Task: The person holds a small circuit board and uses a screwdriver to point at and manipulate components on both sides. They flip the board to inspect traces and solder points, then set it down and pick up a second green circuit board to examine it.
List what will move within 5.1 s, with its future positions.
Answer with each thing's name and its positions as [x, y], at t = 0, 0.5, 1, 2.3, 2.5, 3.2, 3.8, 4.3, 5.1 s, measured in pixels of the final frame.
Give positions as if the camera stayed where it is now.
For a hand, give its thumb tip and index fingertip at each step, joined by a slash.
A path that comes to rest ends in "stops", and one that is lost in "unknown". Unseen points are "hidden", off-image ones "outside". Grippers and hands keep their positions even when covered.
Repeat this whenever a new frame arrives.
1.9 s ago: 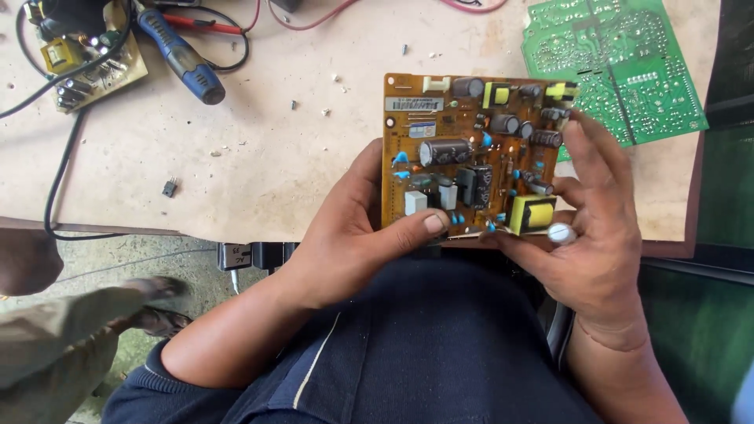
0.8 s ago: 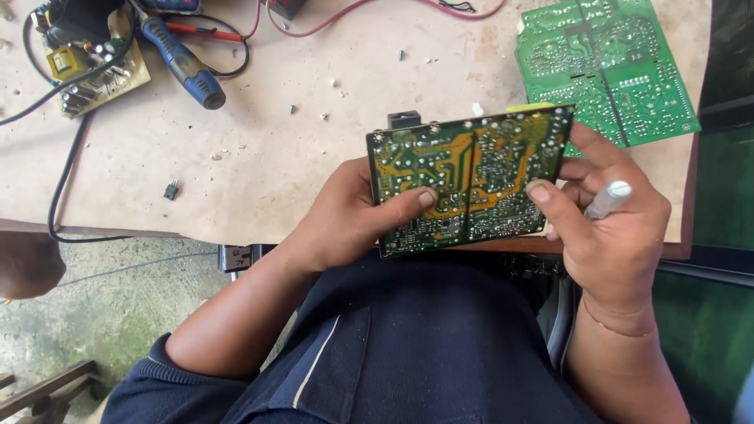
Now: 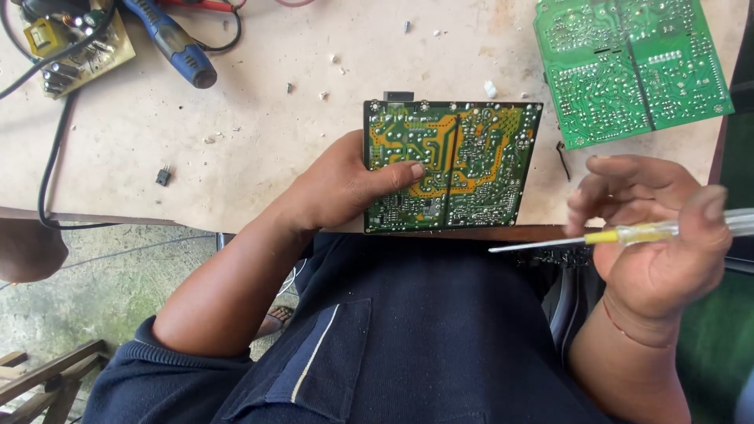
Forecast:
black-edged circuit board with orange traces: [450, 167] [449, 168] [445, 168] [415, 157] stops
clear and yellow tester screwdriver: [630, 233] [664, 221] [682, 210] [519, 202] [486, 205] [448, 187] [440, 177] [435, 172] [483, 176]
left hand: [419, 170]/[431, 151] [417, 148]/[418, 147] [413, 150]/[407, 142] [418, 104]/[435, 90] [416, 101]/[432, 84] [405, 82]/[429, 84] [406, 82]/[435, 81] [407, 84]/[433, 85] [411, 81]/[432, 92]
right hand: [712, 195]/[598, 166] [742, 201]/[664, 214] [678, 172]/[642, 192] [492, 184]/[494, 172] [460, 197]/[462, 183] [437, 187]/[429, 167] [432, 180]/[420, 165] [434, 175]/[410, 165] [467, 177]/[460, 162]

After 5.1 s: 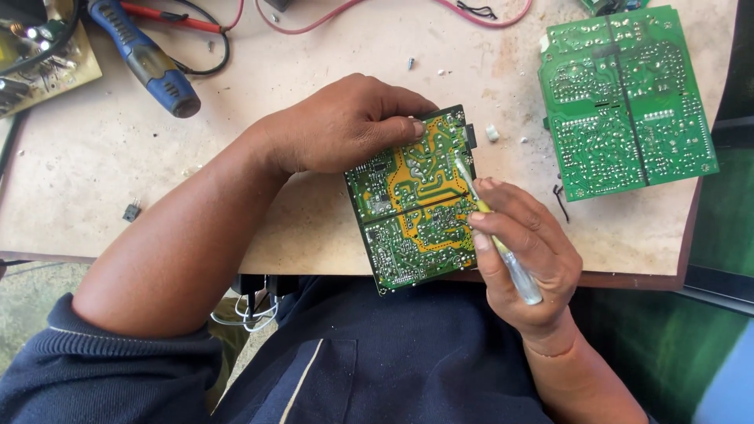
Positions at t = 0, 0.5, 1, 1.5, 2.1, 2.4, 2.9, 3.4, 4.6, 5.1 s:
clear and yellow tester screwdriver: [494, 234] [493, 230] [489, 227] [486, 228] [489, 247] [481, 225] [472, 223] stops
left hand: [420, 129]/[438, 137] [422, 128]/[440, 130] [425, 128]/[442, 125] [420, 130]/[444, 126] [420, 131]/[446, 129] [419, 132]/[443, 129] [416, 131]/[444, 129] [414, 131]/[445, 129] [414, 130]/[447, 124] [415, 130]/[449, 123]
right hand: [476, 233]/[470, 218] [477, 224]/[470, 209] [476, 220]/[470, 204] [471, 221]/[464, 208] [473, 243]/[466, 233] [464, 220]/[458, 206] [456, 213]/[453, 203] [457, 216]/[439, 214] stops

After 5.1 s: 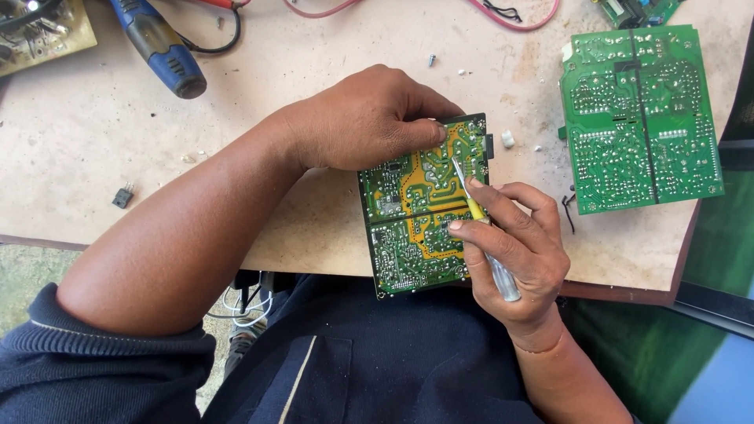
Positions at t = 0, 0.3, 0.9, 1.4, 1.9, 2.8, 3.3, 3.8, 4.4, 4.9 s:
black-edged circuit board with orange traces: [426, 211] [427, 212] [426, 212] [427, 212] [426, 212] [425, 210] [426, 210] [425, 211] [424, 213] [438, 198]
clear and yellow tester screwdriver: [483, 228] [483, 230] [484, 227] [491, 231] [491, 252] [492, 251] [490, 251] [493, 257] [494, 258] [491, 248]
left hand: [435, 132]/[467, 127] [434, 132]/[465, 128] [434, 131]/[466, 127] [435, 132]/[467, 129] [433, 132]/[467, 129] [433, 132]/[466, 129] [433, 132]/[467, 127] [433, 133]/[468, 128] [433, 131]/[465, 131] [453, 126]/[441, 123]
right hand: [471, 225]/[453, 225] [471, 227]/[451, 228] [470, 226]/[456, 224] [471, 232]/[459, 232] [476, 255]/[464, 252] [479, 255]/[468, 255] [479, 255]/[466, 255] [485, 264]/[472, 261] [485, 266]/[472, 257] [478, 251]/[467, 241]

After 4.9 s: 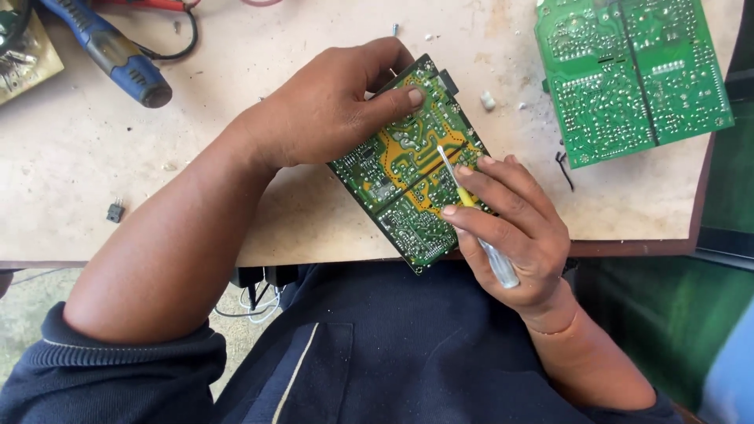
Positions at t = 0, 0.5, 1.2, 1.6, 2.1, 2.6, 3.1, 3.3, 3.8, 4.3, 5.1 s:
black-edged circuit board with orange traces: [417, 171] [416, 170] [413, 141] [414, 140] [413, 141] [413, 142] [415, 141] [414, 141] [417, 138] [417, 138] [425, 85]
clear and yellow tester screwdriver: [475, 214] [454, 239] [488, 224] [478, 222] [484, 222] [487, 227] [486, 245] [491, 244] [512, 235] [514, 243] [553, 227]
left hand: [419, 93]/[410, 91] [416, 93]/[407, 98] [398, 72]/[387, 71] [407, 86]/[378, 80] [407, 85]/[379, 80] [406, 84]/[385, 72] [404, 78]/[395, 64] [404, 78]/[390, 65] [403, 92]/[389, 70] [401, 94]/[401, 66] [390, 44]/[386, 10]
right hand: [463, 219]/[449, 210] [449, 246]/[431, 234] [475, 219]/[477, 198] [465, 217]/[456, 209] [470, 216]/[460, 208] [474, 223]/[466, 216] [472, 240]/[460, 237] [475, 243]/[465, 237] [490, 228]/[482, 222] [494, 234]/[486, 226] [526, 223]/[531, 200]

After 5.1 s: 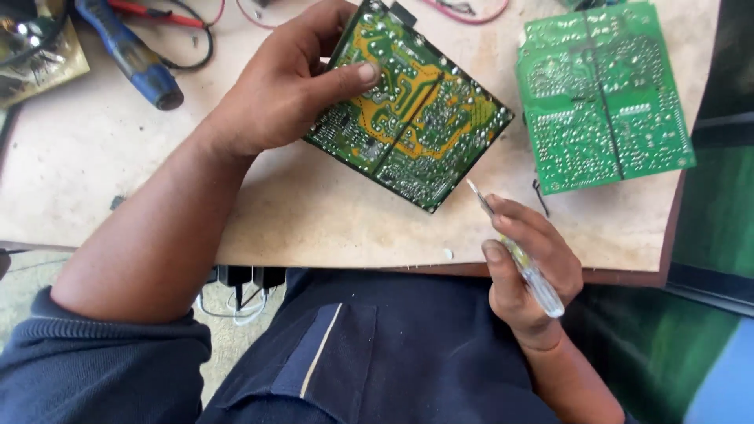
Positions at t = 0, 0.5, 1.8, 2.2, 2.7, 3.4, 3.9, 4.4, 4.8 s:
black-edged circuit board with orange traces: [406, 115] [404, 87] [367, 69] stops
clear and yellow tester screwdriver: [515, 251] [723, 231] [616, 305] [534, 249] [618, 209] [582, 212] [554, 242] [631, 164] [629, 128]
large circuit board, green back and brown component side: [603, 99] [603, 99] [526, 169] [490, 117] [511, 113] [499, 132] [493, 143] [496, 130] [485, 141]
left hand: [376, 79]/[376, 50] [367, 48]/[362, 22] [395, 95]/[444, 70] [397, 102]/[421, 30] [402, 113]/[422, 40] [428, 144]/[416, 57] [426, 142]/[405, 66] [417, 133]/[414, 63] [429, 154]/[430, 101]
right hand: [491, 246]/[497, 224] [683, 203]/[717, 193] [599, 300]/[598, 288] [507, 222]/[522, 239] [530, 211]/[625, 188] [505, 204]/[574, 208] [477, 229]/[543, 242] [526, 163]/[634, 142] [508, 144]/[636, 101]

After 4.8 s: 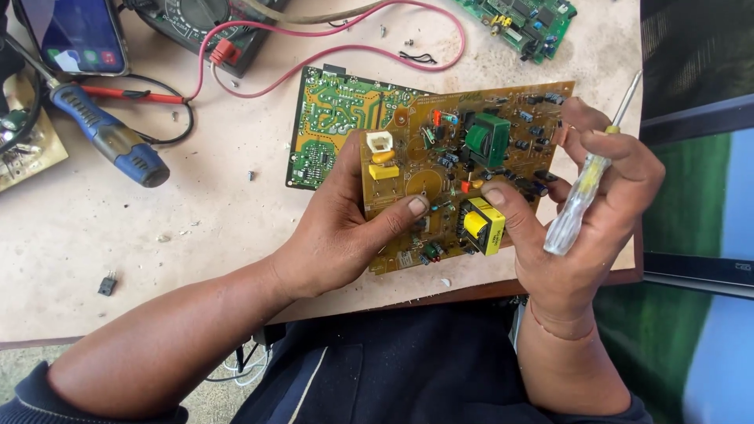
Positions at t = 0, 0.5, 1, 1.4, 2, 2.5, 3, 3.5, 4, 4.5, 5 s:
clear and yellow tester screwdriver: [595, 166] [610, 175] [625, 182] [596, 218] [586, 200] [528, 243] [493, 235] [486, 235] [506, 224] [517, 222] [614, 214]
large circuit board, green back and brown component side: [464, 174] [473, 180] [485, 180] [464, 184] [458, 177] [442, 164] [441, 164] [437, 163] [437, 163] [438, 163] [445, 167]
left hand: [420, 200]/[412, 151] [424, 211]/[419, 159] [421, 204]/[414, 154] [434, 208]/[366, 134] [415, 187]/[387, 128] [399, 166]/[396, 124] [402, 166]/[392, 131] [399, 167]/[388, 135] [399, 166]/[386, 140] [398, 167]/[384, 136] [401, 173]/[399, 140]
right hand: [491, 185]/[597, 143] [491, 198]/[611, 154] [489, 204]/[619, 160] [469, 218]/[574, 206] [500, 214]/[588, 175] [503, 232]/[510, 209] [472, 227]/[479, 203] [465, 226]/[470, 202] [485, 219]/[486, 194] [497, 223]/[495, 194] [597, 207]/[606, 175]

